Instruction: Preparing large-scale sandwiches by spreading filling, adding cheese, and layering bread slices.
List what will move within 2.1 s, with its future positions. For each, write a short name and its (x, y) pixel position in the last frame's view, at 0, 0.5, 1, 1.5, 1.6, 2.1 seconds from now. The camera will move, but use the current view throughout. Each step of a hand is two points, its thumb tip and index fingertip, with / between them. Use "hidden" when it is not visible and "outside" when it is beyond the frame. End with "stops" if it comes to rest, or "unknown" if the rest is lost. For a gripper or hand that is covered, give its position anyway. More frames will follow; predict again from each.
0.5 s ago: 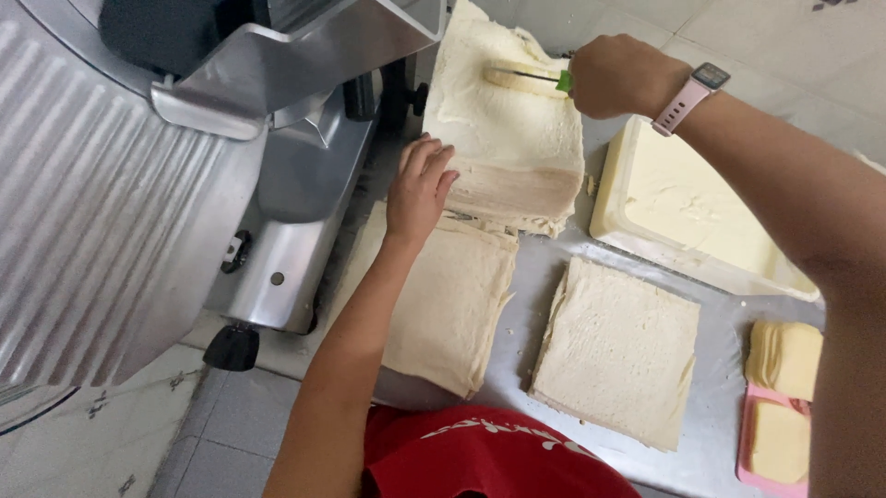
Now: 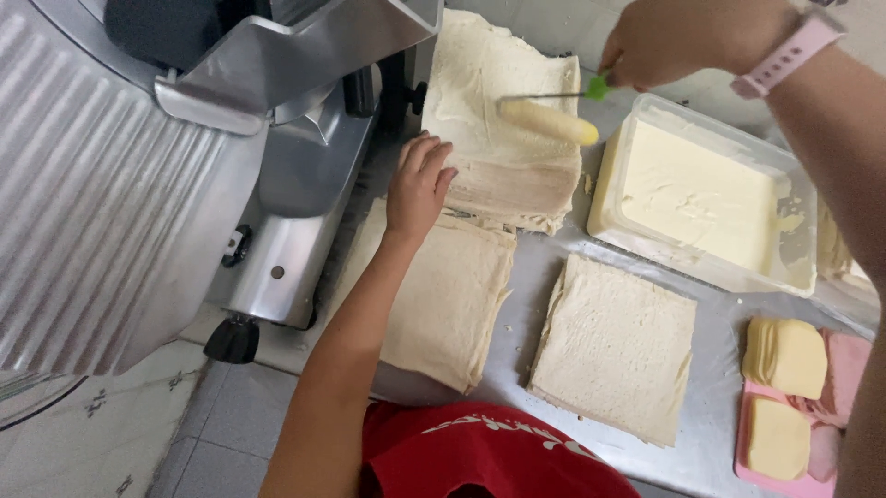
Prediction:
small spreading roller with green handle: (554, 115) (483, 137) (489, 16) (525, 27) (553, 13) (713, 104)
left hand: (453, 166)/(451, 146) (399, 265)/(395, 238) (395, 288)/(389, 264) stops
right hand: (617, 73)/(630, 78) (515, 111)/(532, 118) (523, 34)/(534, 48) (585, 48)/(583, 43) (601, 42)/(600, 42) (711, 129)/(718, 105)

